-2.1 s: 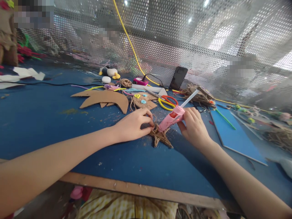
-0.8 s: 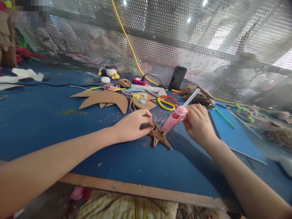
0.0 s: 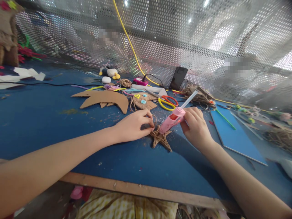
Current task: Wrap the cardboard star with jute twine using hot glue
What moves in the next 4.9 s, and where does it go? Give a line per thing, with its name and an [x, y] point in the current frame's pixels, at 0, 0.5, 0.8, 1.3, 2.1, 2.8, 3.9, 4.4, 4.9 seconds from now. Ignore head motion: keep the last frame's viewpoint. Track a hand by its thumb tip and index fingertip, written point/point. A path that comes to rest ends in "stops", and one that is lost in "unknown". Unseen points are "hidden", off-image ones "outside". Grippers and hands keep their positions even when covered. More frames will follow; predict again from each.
pink hot glue gun: [174, 119] [176, 119] [175, 120] [175, 119] [176, 121] [188, 115] [189, 118] stops
left hand: [152, 128]/[152, 130] [153, 129]/[152, 130] [153, 129]/[152, 130] [153, 129]/[152, 131] [152, 129]/[152, 130] [152, 131]/[153, 132] [153, 134]/[154, 134] [154, 135]/[157, 136] [155, 138]/[157, 136]
right hand: [180, 119]/[174, 114] [183, 117]/[176, 114] [182, 118]/[175, 114] [183, 117]/[176, 112] [184, 119]/[178, 115] [186, 117]/[192, 107] [164, 135]/[161, 137] [164, 136]/[162, 137] [168, 136]/[163, 134]

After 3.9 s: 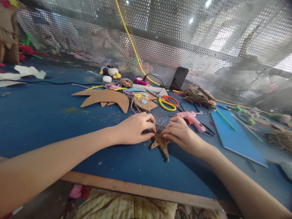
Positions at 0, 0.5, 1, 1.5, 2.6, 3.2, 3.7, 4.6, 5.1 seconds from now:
left hand: [153, 134]/[154, 134] [155, 135]/[158, 136] [155, 138]/[158, 136] [155, 141]/[149, 137] [153, 138]/[151, 134] [150, 133]/[156, 132] [151, 135]/[155, 132] [153, 142]/[150, 138] [155, 139]/[158, 142]

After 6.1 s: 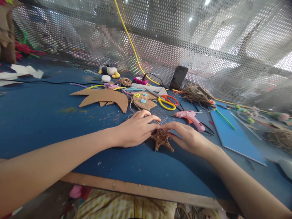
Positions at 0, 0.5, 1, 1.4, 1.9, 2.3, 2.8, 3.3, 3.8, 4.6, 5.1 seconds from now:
left hand: [151, 131]/[159, 130] [150, 132]/[153, 129] [152, 138]/[149, 135] [154, 138]/[156, 137] [154, 137]/[157, 139] [153, 138]/[157, 139] [153, 138]/[158, 139] [154, 138]/[157, 139] [154, 139]/[160, 130] [148, 132]/[154, 130] [152, 138]/[148, 135]
right hand: [169, 135]/[161, 129] [168, 135]/[159, 131] [167, 136]/[163, 138] [165, 136]/[162, 137] [168, 135]/[160, 133] [169, 132]/[160, 129] [168, 133]/[163, 134] [170, 134]/[164, 135] [170, 134]/[167, 137] [166, 135]/[165, 139] [165, 138]/[164, 140]

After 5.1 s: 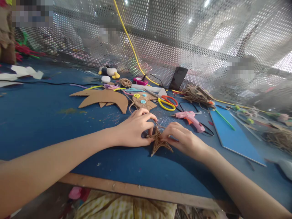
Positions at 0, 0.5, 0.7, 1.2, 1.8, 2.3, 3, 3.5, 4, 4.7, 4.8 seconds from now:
left hand: [151, 139]/[148, 136] [154, 140]/[157, 137] [153, 140]/[157, 138] [154, 138]/[157, 138] [154, 138]/[157, 138] [156, 140]/[157, 142] [155, 141]/[159, 142] [155, 142]/[157, 142] [154, 136]/[155, 137] [154, 132]/[159, 130] [155, 132]/[157, 130]
right hand: [165, 139]/[164, 141] [164, 141]/[163, 139] [164, 141]/[163, 138] [169, 136]/[163, 138] [166, 140]/[162, 141] [164, 140]/[159, 142] [165, 138]/[159, 138] [166, 137]/[162, 140] [166, 136]/[160, 138] [168, 129]/[165, 131] [171, 122]/[167, 121]

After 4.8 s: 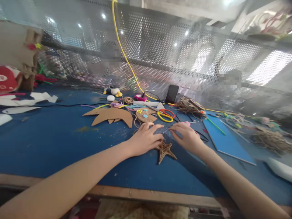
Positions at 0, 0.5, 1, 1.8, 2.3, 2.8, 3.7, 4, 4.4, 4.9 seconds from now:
scissors with red and yellow handles: [162, 114] [162, 113] [172, 113] [185, 138] [196, 158] [194, 142] [157, 116] stops
left hand: [160, 142]/[161, 140] [161, 144]/[159, 143] [161, 145]/[159, 144] [161, 143]/[160, 144] [161, 143]/[160, 145] [148, 127]/[151, 124] [153, 146]/[163, 141] [158, 151]/[160, 144] [159, 149]/[160, 147] [159, 149]/[159, 147]
right hand: [172, 132]/[169, 132] [162, 117]/[164, 114] [167, 114]/[176, 117] unknown

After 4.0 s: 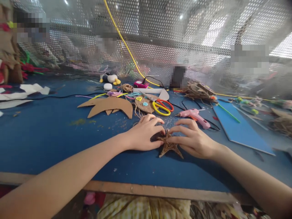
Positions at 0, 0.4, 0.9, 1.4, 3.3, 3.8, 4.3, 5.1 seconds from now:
twine-covered cardboard star: [169, 144] [169, 145] [169, 144] [170, 144] [171, 136] [171, 136] [171, 129] [171, 128]
left hand: [161, 143]/[163, 136] [162, 141]/[163, 139] [162, 141]/[162, 139] [161, 141]/[162, 141] [161, 134]/[162, 132] [162, 135]/[162, 133] [162, 128]/[162, 126] [163, 128]/[164, 125]
right hand: [178, 141]/[166, 142] [179, 140]/[168, 142] [183, 143]/[169, 142] [183, 137]/[172, 137] unknown

